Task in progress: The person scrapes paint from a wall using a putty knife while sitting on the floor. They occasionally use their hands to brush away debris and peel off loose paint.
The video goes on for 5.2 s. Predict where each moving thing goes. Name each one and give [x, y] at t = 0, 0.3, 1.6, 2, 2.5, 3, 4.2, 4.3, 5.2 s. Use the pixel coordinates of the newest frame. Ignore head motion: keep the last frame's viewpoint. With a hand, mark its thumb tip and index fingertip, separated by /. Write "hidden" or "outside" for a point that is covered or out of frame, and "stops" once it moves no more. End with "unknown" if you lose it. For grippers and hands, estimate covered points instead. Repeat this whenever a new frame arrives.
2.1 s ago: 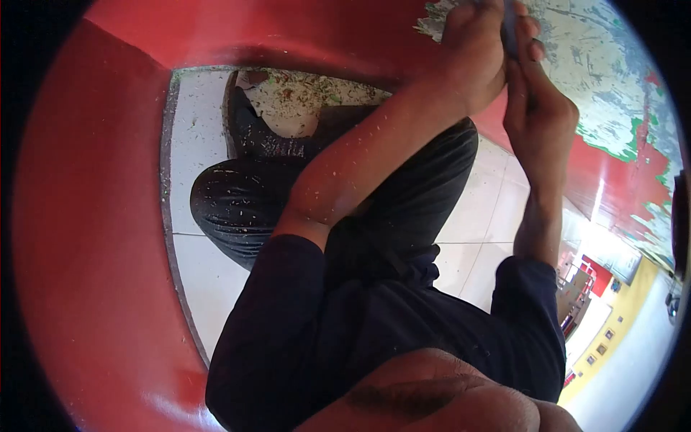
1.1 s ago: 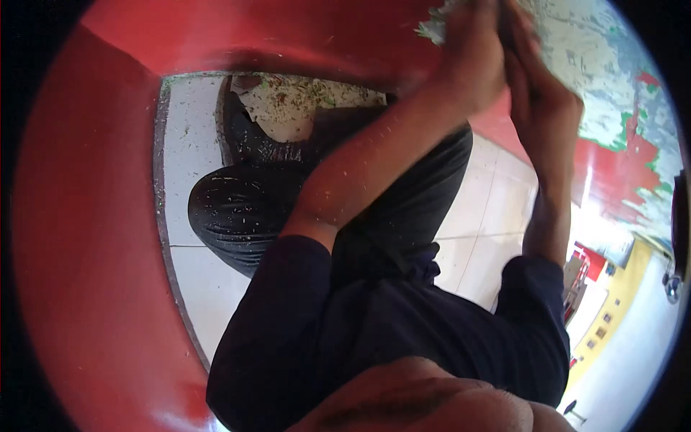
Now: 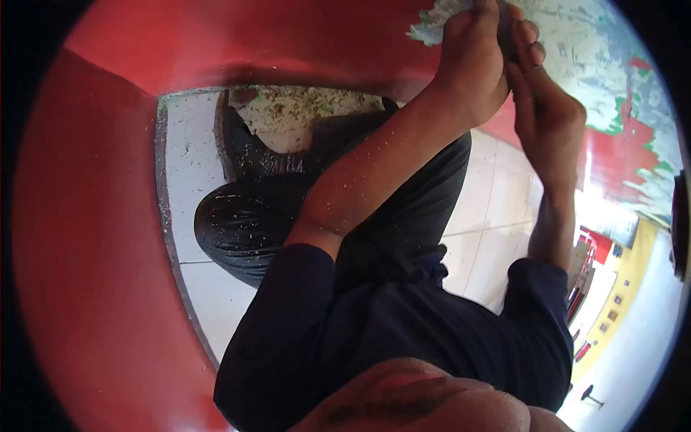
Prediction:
metal putty knife with pale handle: [507, 43] [519, 55] [499, 161] [469, 340] [542, 206] [512, 31] [509, 21] [510, 33] [517, 31]
left hand: outside/[517, 12] outside/[519, 16] [194, 298]/[179, 301] [291, 310]/[278, 311] [315, 320]/[305, 304] outside outside/[519, 18] outside/[519, 22] outside/[521, 11]
right hand: [521, 73]/[519, 44] [523, 81]/[520, 56] [497, 183]/[497, 155] [499, 324]/[493, 323] [538, 225]/[544, 190] [523, 76]/[520, 43] [525, 85]/[515, 47] [524, 88]/[519, 55] [533, 85]/[524, 48]

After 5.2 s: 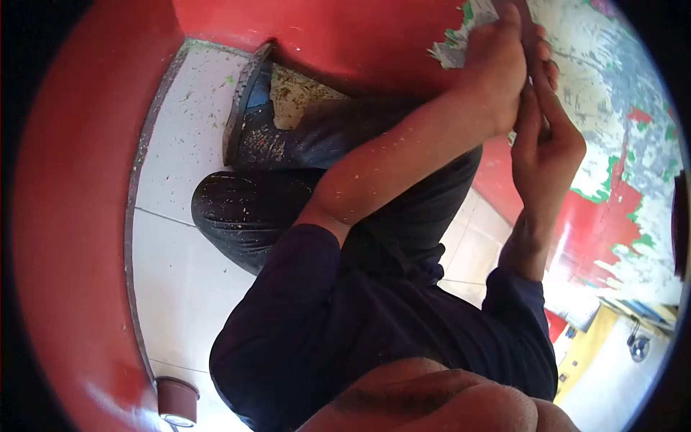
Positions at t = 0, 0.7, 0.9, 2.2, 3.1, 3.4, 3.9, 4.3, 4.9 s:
metal putty knife with pale handle: [530, 56] [531, 55] [537, 62] [515, 63] [506, 36] [526, 62] [534, 66] [511, 31] [480, 129]
left hand: [500, 9]/[538, 44] [503, 6]/[538, 39] [516, 12]/[550, 42] [497, 26]/[519, 50] outside/[515, 16] [513, 15]/[541, 47] [521, 14]/[547, 46] outside [191, 183]/[200, 161]
right hand: [535, 103]/[533, 69] [536, 92]/[536, 61] [537, 102]/[536, 70] [515, 97]/[515, 73] [527, 77]/[524, 49] [535, 104]/[537, 74] [536, 104]/[538, 74] [526, 67]/[525, 35] [489, 171]/[495, 126]

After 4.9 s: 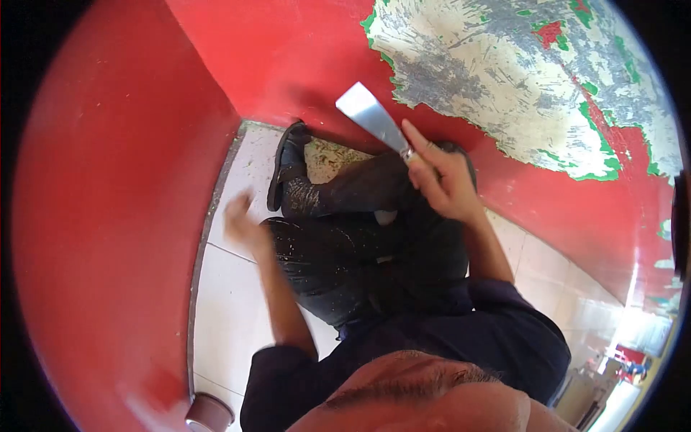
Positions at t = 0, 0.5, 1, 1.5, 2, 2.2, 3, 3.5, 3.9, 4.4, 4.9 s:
metal putty knife with pale handle: [393, 136] [239, 130] [410, 187] [387, 95] [389, 89] [389, 88] [389, 79] [393, 84] [391, 77] stops
left hand: [240, 206]/[247, 195] [277, 311]/[271, 304] [262, 309]/[265, 308] [329, 67]/[362, 71] [386, 56]/[407, 69] [385, 57]/[402, 75] [385, 45]/[404, 68] [380, 48]/[403, 70] [380, 42]/[401, 65] [385, 41]/[403, 62] [385, 44]/[402, 65]
right hand: [417, 164]/[406, 129] [261, 144]/[243, 119] [410, 210]/[404, 188] [385, 125]/[401, 93] [387, 115]/[396, 96] [388, 122]/[396, 104] [388, 105]/[393, 89] [391, 115]/[395, 98] [386, 101]/[390, 83] stops

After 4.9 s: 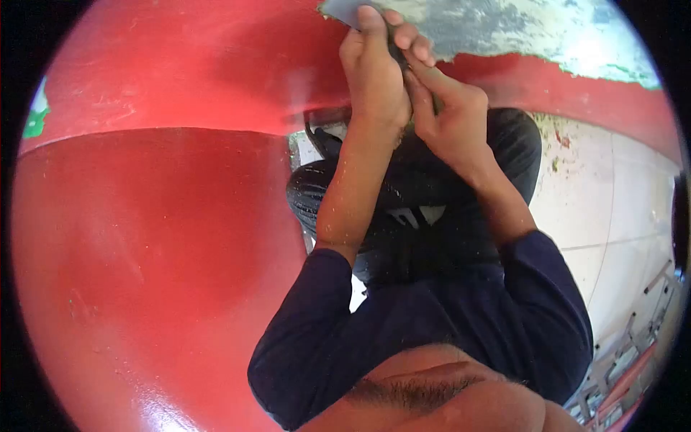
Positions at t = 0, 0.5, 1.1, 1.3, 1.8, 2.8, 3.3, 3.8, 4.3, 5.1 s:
metal putty knife with pale handle: [395, 52] [392, 57] [395, 68] [386, 63] [374, 58] [372, 33] [381, 27] [464, 58] [429, 125] [416, 132]
left hand: [358, 18]/[398, 30] [356, 28]/[396, 43] [362, 32]/[403, 48] [365, 22]/[404, 39] [338, 27]/[382, 40] outside/[375, 21] outside/[385, 8] [272, 95]/[273, 82] outside outside
right hand: [414, 82]/[406, 60] [405, 90]/[394, 69] [407, 95]/[398, 69] [406, 82]/[397, 58] [391, 85]/[380, 59] [392, 67]/[378, 41] [400, 64]/[387, 34] [468, 95]/[476, 53] [441, 147]/[437, 124] [433, 153]/[425, 132]

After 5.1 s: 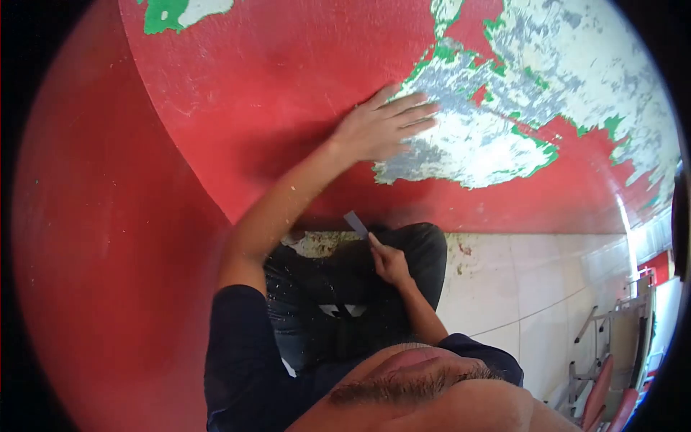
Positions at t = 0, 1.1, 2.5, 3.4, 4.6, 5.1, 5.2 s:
metal putty knife with pale handle: [364, 233] [366, 232] [411, 198] [380, 156] [382, 148] [380, 144] [382, 153]
left hand: [407, 143]/[435, 120] [337, 144]/[346, 135] [332, 148]/[340, 140] [370, 130]/[395, 142] [376, 122]/[390, 145] [381, 120]/[392, 138] [383, 134]/[391, 152]
right hand: [374, 250]/[371, 233] [375, 250]/[373, 234] [404, 218]/[420, 193] [378, 178]/[384, 158] [381, 175]/[382, 167] [381, 172]/[382, 162] [383, 169]/[385, 157]

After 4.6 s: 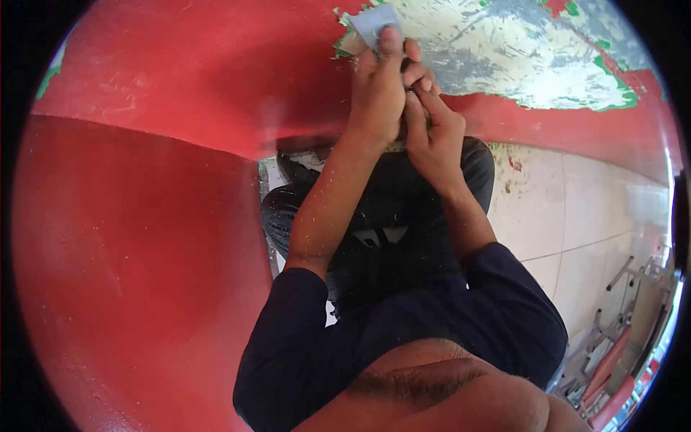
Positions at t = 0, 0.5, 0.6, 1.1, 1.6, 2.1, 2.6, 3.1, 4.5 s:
metal putty knife with pale handle: [402, 67] [398, 63] [403, 76] [414, 78] [426, 73] [444, 65] [441, 36] [414, 53] [404, 84]
left hand: [385, 30]/[415, 62] [390, 28]/[416, 54] [399, 47]/[416, 74] [402, 41]/[424, 70] [413, 27]/[436, 60] [430, 26]/[456, 65] outside/[451, 38] [392, 2]/[424, 38] [383, 44]/[412, 74]
right hand: [405, 105]/[406, 92] [404, 104]/[405, 86] [407, 100]/[408, 79] [415, 103]/[412, 85] [425, 95]/[423, 75] [444, 91]/[439, 71] [453, 83]/[441, 61] [428, 88]/[421, 70] [413, 106]/[407, 81]

